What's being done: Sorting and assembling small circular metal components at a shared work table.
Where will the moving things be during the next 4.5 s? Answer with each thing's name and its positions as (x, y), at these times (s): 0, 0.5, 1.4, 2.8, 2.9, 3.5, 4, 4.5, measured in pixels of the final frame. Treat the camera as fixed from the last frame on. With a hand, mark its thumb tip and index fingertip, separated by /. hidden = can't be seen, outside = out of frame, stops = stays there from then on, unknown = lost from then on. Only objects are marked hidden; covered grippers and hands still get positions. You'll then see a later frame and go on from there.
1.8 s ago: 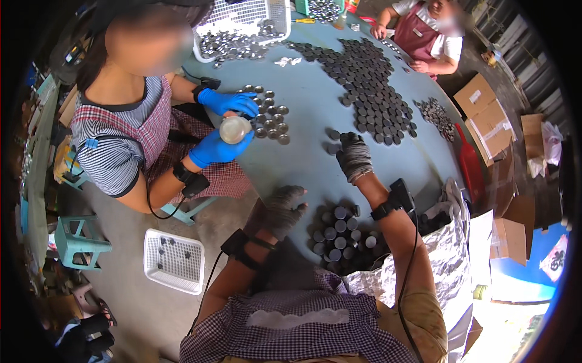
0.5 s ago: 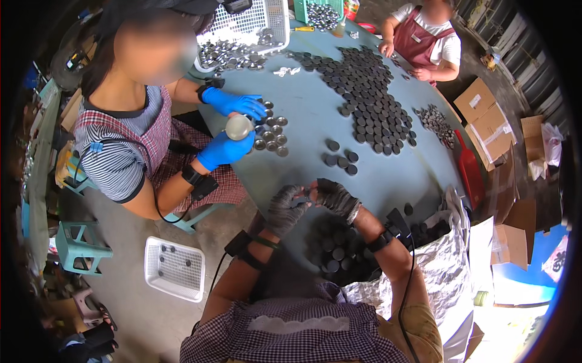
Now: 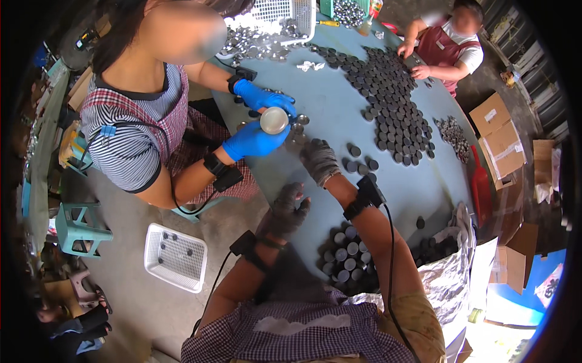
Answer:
dark round cap: (306, 145) (363, 164) stops
dark round cap: hidden hidden (335, 208) (320, 159) (323, 159) (346, 157) stops
dark round cap: hidden hidden hidden hidden hidden hidden (330, 216) (316, 206)
left hand: (306, 199)/(302, 186) (329, 237)/(339, 223) (330, 220)/(326, 196) (301, 200)/(298, 186) (302, 208)/(303, 194) (338, 252)/(345, 235) (329, 230)/(325, 207) (316, 216)/(309, 192)
right hand: (303, 154)/(305, 148) (356, 174)/(361, 157) (338, 204)/(330, 195) (320, 164)/(321, 162) (340, 164)/(337, 156) (339, 207)/(340, 194) (342, 217)/(329, 211) (332, 206)/(327, 195)

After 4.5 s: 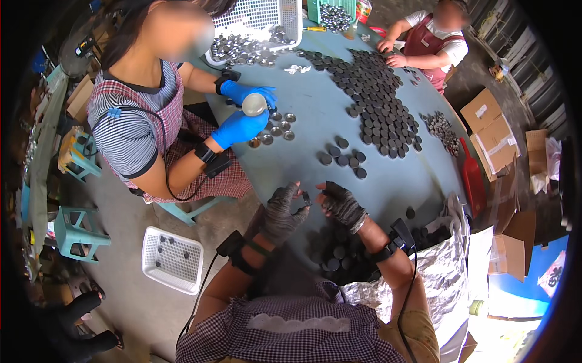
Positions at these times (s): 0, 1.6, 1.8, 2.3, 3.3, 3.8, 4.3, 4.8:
dark round cap: (306, 198) (330, 165) stops
dark round cap: hidden hidden (318, 234) (309, 211) (305, 211) (319, 227) (325, 230) (326, 231)
left hand: (305, 207)/(297, 183) (315, 248)/(329, 232) (318, 242)/(326, 225) (310, 222)/(303, 200) (299, 219)/(297, 192) (316, 238)/(318, 219) (320, 235)/(321, 228) (321, 235)/(321, 227)
right hand: (320, 197)/(316, 188) (328, 192)/(330, 177) (330, 199)/(331, 187) (324, 210)/(318, 199) (315, 208)/(305, 196) (329, 232)/(326, 221) (329, 237)/(330, 223) (330, 235)/(331, 224)

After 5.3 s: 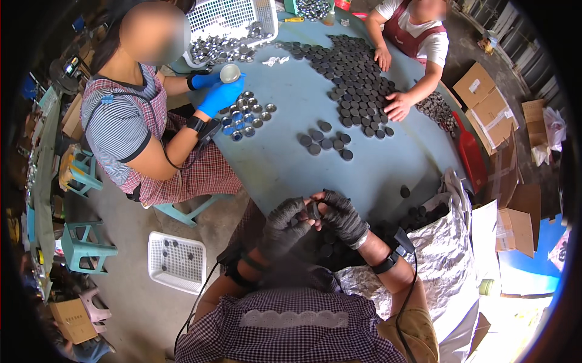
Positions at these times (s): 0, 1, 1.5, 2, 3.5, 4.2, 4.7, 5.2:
dark round cap: (313, 211) (311, 212) (303, 209) (294, 192) hidden hidden hidden hidden
left hand: (312, 225)/(312, 202) (307, 224)/(304, 202) (303, 220)/(295, 198) (292, 201)/(283, 181) (276, 184)/(274, 174) (277, 184)/(274, 177) stops
right hand: (322, 207)/(311, 198) (321, 212)/(311, 200) (323, 207)/(317, 198) (296, 197)/(297, 193) (312, 155)/(312, 139) (347, 109)/(352, 99) (355, 147)/(356, 132) (319, 121)/(318, 109)

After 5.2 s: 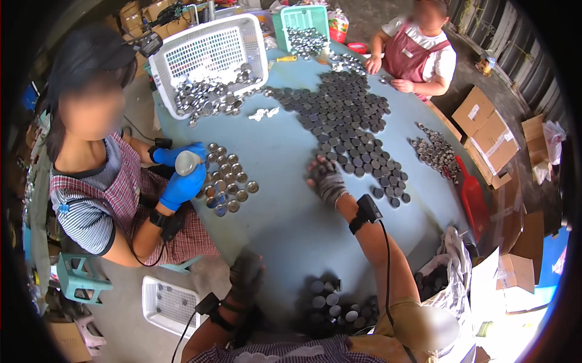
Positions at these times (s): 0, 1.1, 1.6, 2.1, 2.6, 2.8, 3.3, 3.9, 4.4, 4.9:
dark round cap: hidden hidden (295, 275) (280, 264) (262, 189) (259, 185) (347, 190) hidden hidden hidden
left hand: (260, 265)/(259, 258) (313, 286)/(323, 272) (297, 284)/(293, 269) (283, 274)/(278, 258) (264, 253)/(257, 243) (265, 255)/(260, 246) (266, 267)/(265, 259) (302, 323)/(306, 308) (272, 304)/(270, 293) (273, 305)/(270, 292)
right hand: (310, 181)/(310, 168) (340, 262)/(341, 252) (312, 268)/(308, 247) (299, 258)/(293, 247) (260, 196)/(262, 189) (259, 187)/(260, 181) (341, 201)/(344, 190) (347, 236)/(346, 229) (342, 240)/(343, 227) (303, 265)/(299, 249)

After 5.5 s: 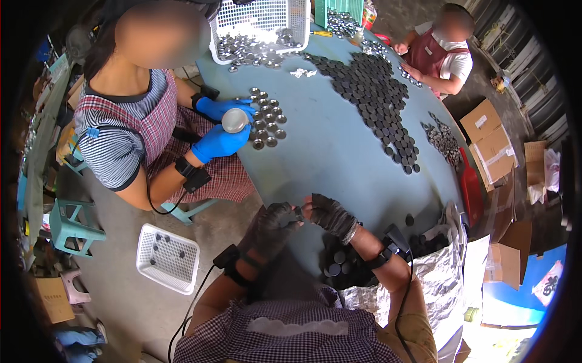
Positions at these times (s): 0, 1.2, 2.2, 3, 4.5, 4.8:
dark round cap: (299, 213) (384, 171) hidden hidden hidden hidden
left hand: (295, 222)/(292, 209) (301, 209)/(303, 197) (304, 221)/(307, 210) (303, 220)/(298, 204) (341, 229)/(350, 216) (347, 231)/(353, 221)
right hand: (308, 212)/(304, 202) (387, 161)/(387, 163) (379, 171)/(377, 172) (318, 207)/(311, 197) (382, 173)/(382, 177) (381, 173)/(380, 176)

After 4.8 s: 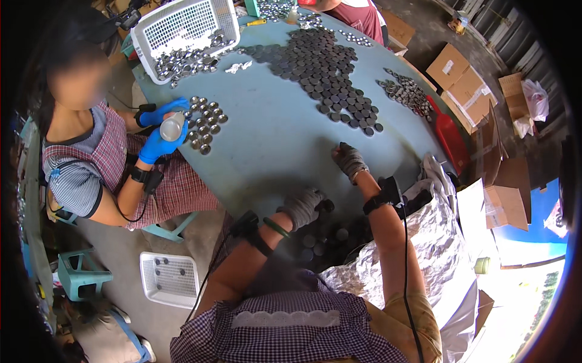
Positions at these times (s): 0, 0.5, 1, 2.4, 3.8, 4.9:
dark round cap: (326, 206) (281, 207) (265, 198) (213, 144) hidden hidden
dark round cap: hidden hidden hidden hidden (286, 194) (263, 200)
left hand: (317, 209)/(321, 197) (277, 220)/(279, 197) (263, 208)/(256, 191) (249, 185)/(242, 174) (283, 189)/(283, 184) (267, 206)/(262, 194)
right hand: (345, 141)/(346, 145) (349, 143)/(349, 143) (266, 198)/(264, 196) (215, 150)/(214, 140) (348, 159)/(348, 157) (344, 158)/(347, 157)

